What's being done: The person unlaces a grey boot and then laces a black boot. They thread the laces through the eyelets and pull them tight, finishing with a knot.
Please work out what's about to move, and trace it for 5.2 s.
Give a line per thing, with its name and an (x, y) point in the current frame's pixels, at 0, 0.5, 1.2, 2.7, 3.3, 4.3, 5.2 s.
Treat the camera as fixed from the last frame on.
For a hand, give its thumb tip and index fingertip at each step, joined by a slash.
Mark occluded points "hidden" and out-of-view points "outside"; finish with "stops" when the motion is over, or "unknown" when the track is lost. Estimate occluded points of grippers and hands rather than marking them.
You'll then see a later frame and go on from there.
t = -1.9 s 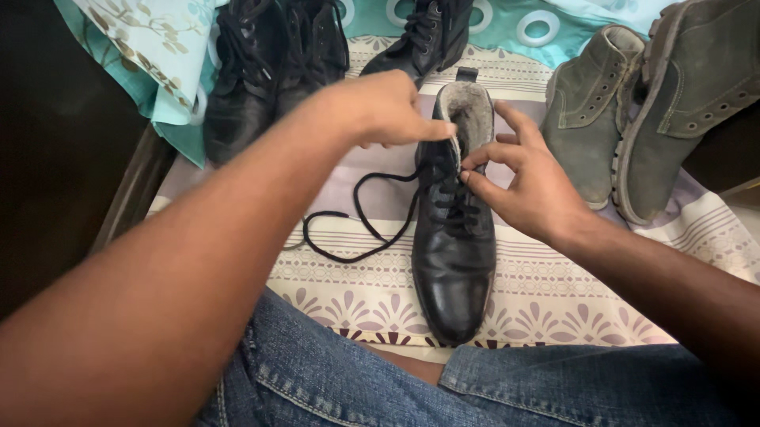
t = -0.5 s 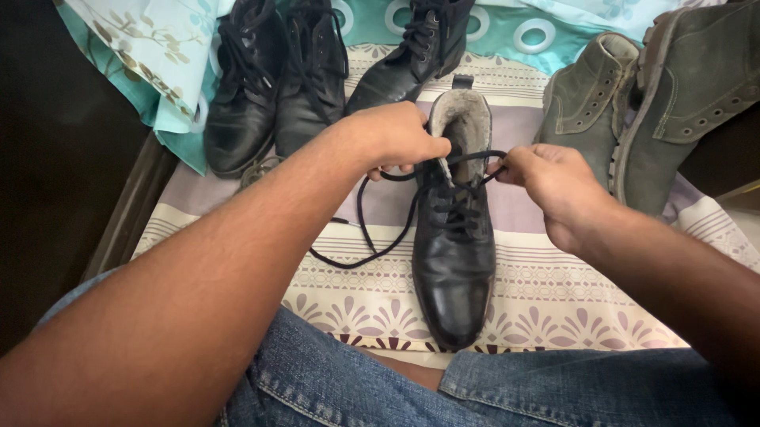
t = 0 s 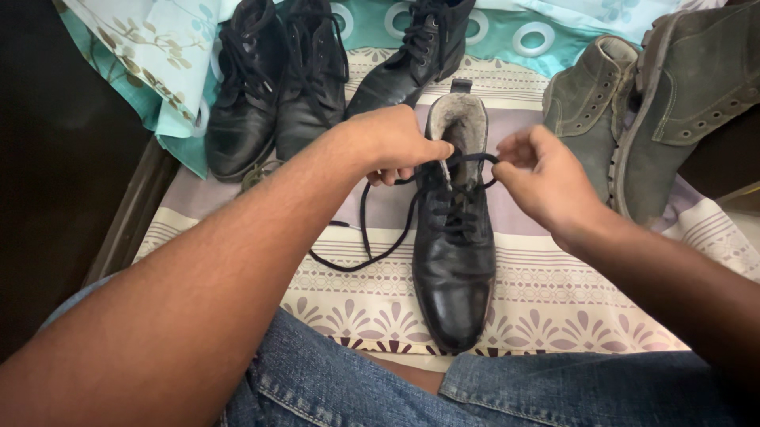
right hand: (496, 167)/(502, 152) (473, 173)/(474, 156) (511, 141)/(503, 146) (504, 148)/(510, 143) (547, 136)/(551, 143) (485, 161)/(498, 157) (562, 135)/(574, 136)

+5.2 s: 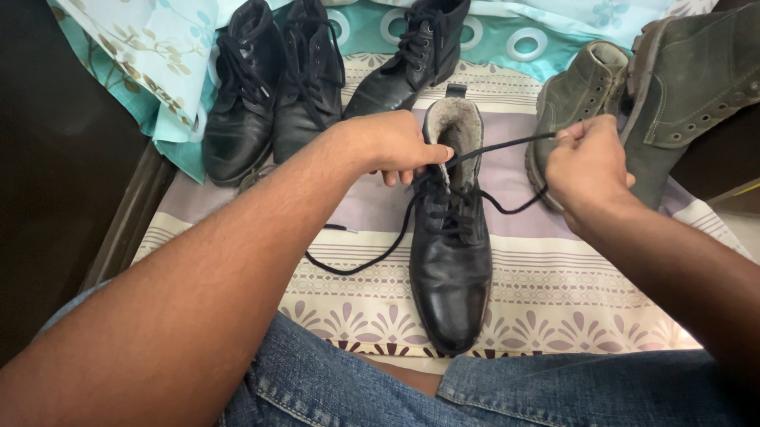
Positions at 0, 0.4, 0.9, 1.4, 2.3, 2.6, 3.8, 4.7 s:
right hand: (561, 136)/(572, 136) (527, 132)/(538, 119) (476, 168)/(476, 157) (551, 126)/(555, 114) (473, 182)/(466, 151) (456, 192)/(450, 183) (502, 167)/(499, 166) (499, 147)/(504, 146)

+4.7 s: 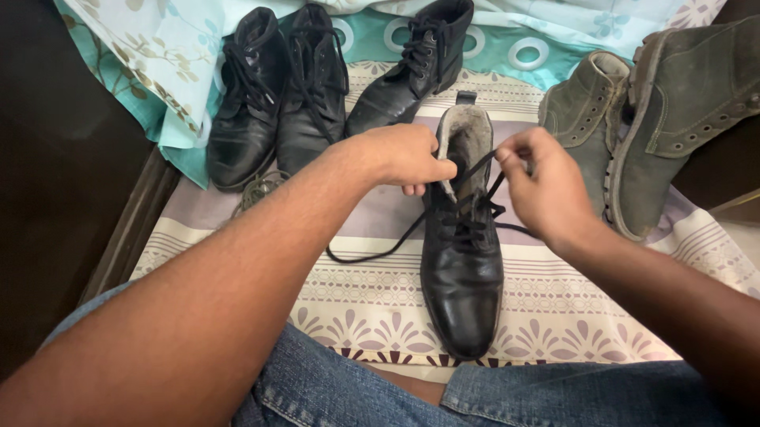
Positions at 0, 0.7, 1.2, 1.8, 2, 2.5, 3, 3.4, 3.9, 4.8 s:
black shoelace: (470, 210) (473, 210) (471, 212) (473, 212) (473, 211) (487, 205) (483, 205) (473, 212) (481, 206) (489, 205)
left hand: (448, 173)/(425, 180) (446, 173)/(421, 181) (459, 186)/(429, 198) (454, 182)/(419, 197) (454, 184)/(420, 198) (452, 180)/(432, 165) (455, 185)/(437, 185) (457, 188)/(432, 175) (453, 187)/(428, 174) (452, 188)/(428, 181)
right hand: (505, 156)/(510, 155) (525, 165)/(519, 164) (477, 178)/(499, 140) (485, 167)/(485, 159) (493, 162)/(496, 154) (529, 139)/(529, 138) (528, 138)/(539, 123) (477, 181)/(474, 167) (491, 163)/(495, 155) (540, 136)/(541, 135)

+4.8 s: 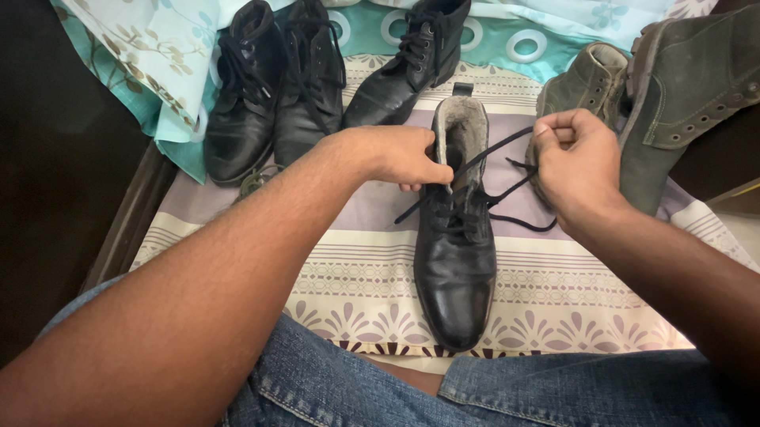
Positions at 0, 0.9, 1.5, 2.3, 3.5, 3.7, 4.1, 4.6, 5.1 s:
left hand: (449, 180)/(426, 174) (448, 179)/(428, 172) (448, 180)/(430, 176) (450, 180)/(430, 175) (459, 183)/(427, 184) (457, 172)/(450, 162) (467, 193)/(453, 200) (468, 176)/(452, 197) (442, 166)/(431, 173)
right hand: (537, 128)/(538, 127) (481, 163)/(482, 155) (523, 132)/(527, 130) (481, 170)/(474, 146) (477, 171)/(489, 170) (486, 178)/(484, 176) (492, 181)/(486, 176) stops

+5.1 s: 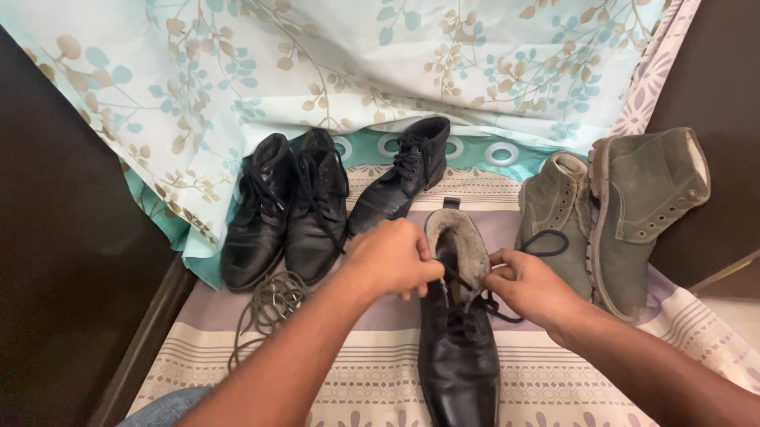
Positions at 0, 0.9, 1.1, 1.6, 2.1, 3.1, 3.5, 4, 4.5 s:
black shoelace: (477, 302) (475, 303) (475, 302) (473, 302) (465, 296) (458, 295) (460, 302) (458, 297) (456, 293)
left hand: (432, 272)/(422, 279) (450, 286)/(437, 270) (455, 293)/(444, 273) (458, 271)/(454, 262) (440, 245)/(435, 237) (410, 232)/(403, 212) (444, 272)/(440, 267) (435, 251)/(432, 246) (420, 233)/(417, 226)

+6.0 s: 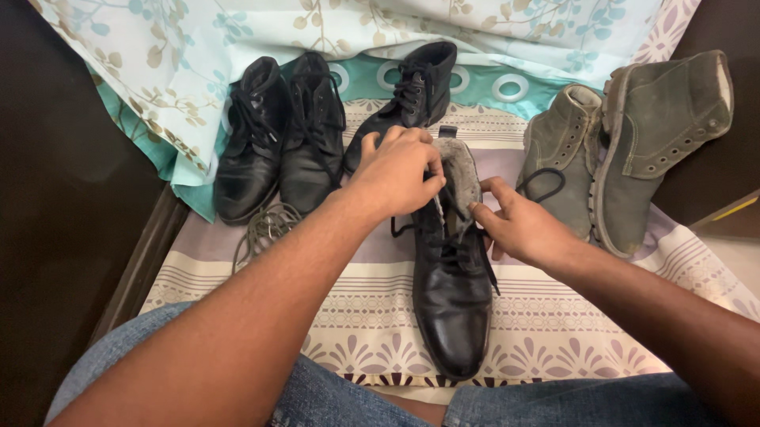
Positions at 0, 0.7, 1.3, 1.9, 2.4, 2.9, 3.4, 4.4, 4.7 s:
black shoelace: (457, 236) (449, 233) (455, 242) (452, 240) (440, 238) (449, 244) stops
left hand: (438, 185)/(433, 179) (401, 154)/(395, 154) (443, 206)/(441, 191) (437, 184)/(434, 179) (399, 119)/(386, 119) (392, 193)/(378, 179) (453, 219)/(411, 202) (443, 213)/(411, 215) (454, 209)/(447, 194)
right hand: (468, 208)/(477, 197) (475, 210)/(474, 203) (473, 212)/(476, 199) (472, 210)/(470, 207) (473, 210)/(473, 207) (471, 209)/(471, 205) (476, 198)/(475, 177) (470, 227)/(460, 209) (474, 211)/(467, 188)

